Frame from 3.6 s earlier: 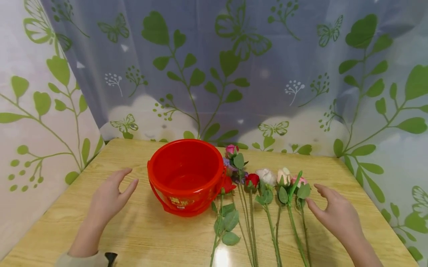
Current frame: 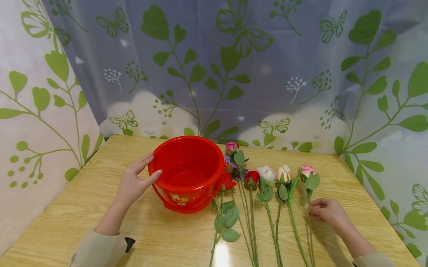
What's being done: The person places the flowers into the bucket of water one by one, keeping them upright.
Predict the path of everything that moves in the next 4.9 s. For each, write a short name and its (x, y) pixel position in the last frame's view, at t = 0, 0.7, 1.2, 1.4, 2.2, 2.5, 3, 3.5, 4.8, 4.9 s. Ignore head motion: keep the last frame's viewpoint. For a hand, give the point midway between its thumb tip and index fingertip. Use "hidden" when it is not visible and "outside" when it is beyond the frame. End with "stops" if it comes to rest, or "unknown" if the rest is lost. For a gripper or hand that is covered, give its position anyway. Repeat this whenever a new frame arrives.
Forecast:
light pink rose: (309, 197) (315, 189) (313, 185) (311, 183) (306, 169) (304, 165) (305, 159) (304, 152) (299, 133) (299, 131)
right hand: (305, 204) (309, 192) (307, 186) (305, 184) (299, 171) (298, 166) (296, 162) (294, 155) (290, 134) (290, 132)

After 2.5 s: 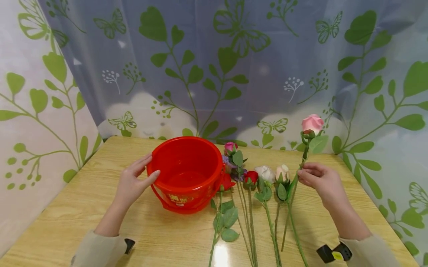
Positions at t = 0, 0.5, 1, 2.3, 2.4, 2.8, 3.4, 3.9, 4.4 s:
light pink rose: (302, 164) (303, 159) (302, 151) (297, 132) (297, 130) (298, 122) (280, 111) (261, 110) (240, 117)
right hand: (296, 166) (294, 161) (292, 154) (288, 134) (288, 132) (289, 122) (273, 111) (255, 110) (236, 118)

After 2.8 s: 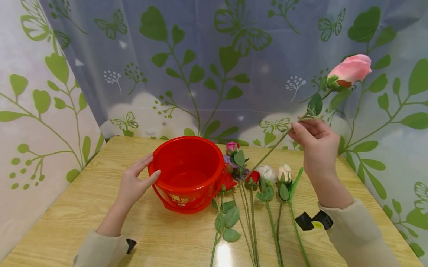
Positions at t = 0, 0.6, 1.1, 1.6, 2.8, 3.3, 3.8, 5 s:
light pink rose: (300, 122) (282, 111) (262, 109) (241, 117) (211, 145) (205, 149) (202, 149) (190, 143)
right hand: (290, 122) (275, 111) (256, 110) (237, 118) (209, 149) (205, 156) (202, 155) (207, 153)

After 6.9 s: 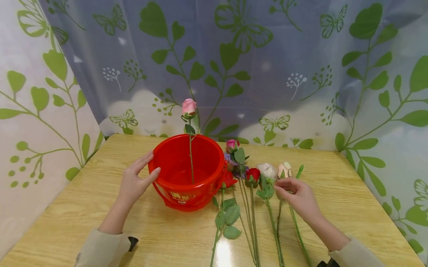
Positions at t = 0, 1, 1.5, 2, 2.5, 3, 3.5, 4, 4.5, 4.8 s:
white tulip: (291, 208) (291, 208) (291, 208) (290, 200) (291, 201) (294, 201) (301, 195) (304, 187) (301, 180) (297, 176)
right hand: (272, 184) (288, 196) (289, 202) (290, 205) (288, 205) (290, 202) (293, 196) (294, 187) (291, 182) (285, 181)

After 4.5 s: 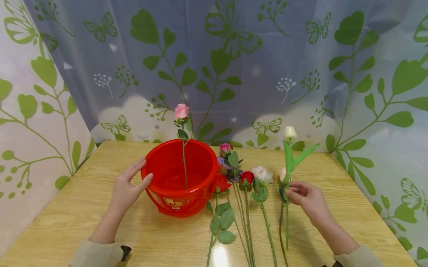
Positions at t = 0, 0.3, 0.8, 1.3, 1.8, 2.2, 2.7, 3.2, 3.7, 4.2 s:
white tulip: (288, 181) (283, 177) (277, 172) (268, 166) (258, 160) (253, 152) (250, 135) (244, 122) (238, 114) (232, 111)
right hand: (284, 184) (278, 182) (271, 179) (263, 173) (253, 168) (248, 160) (245, 142) (239, 130) (232, 123) (225, 121)

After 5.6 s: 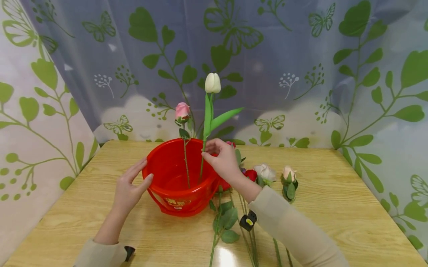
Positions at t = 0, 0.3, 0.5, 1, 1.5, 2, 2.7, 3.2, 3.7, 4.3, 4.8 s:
white tulip: (205, 144) (202, 148) (197, 151) (176, 155) stops
right hand: (204, 150) (202, 156) (201, 157) (203, 159) (211, 163) (218, 166) (232, 172) (248, 178) (266, 184) (280, 190) (287, 195)

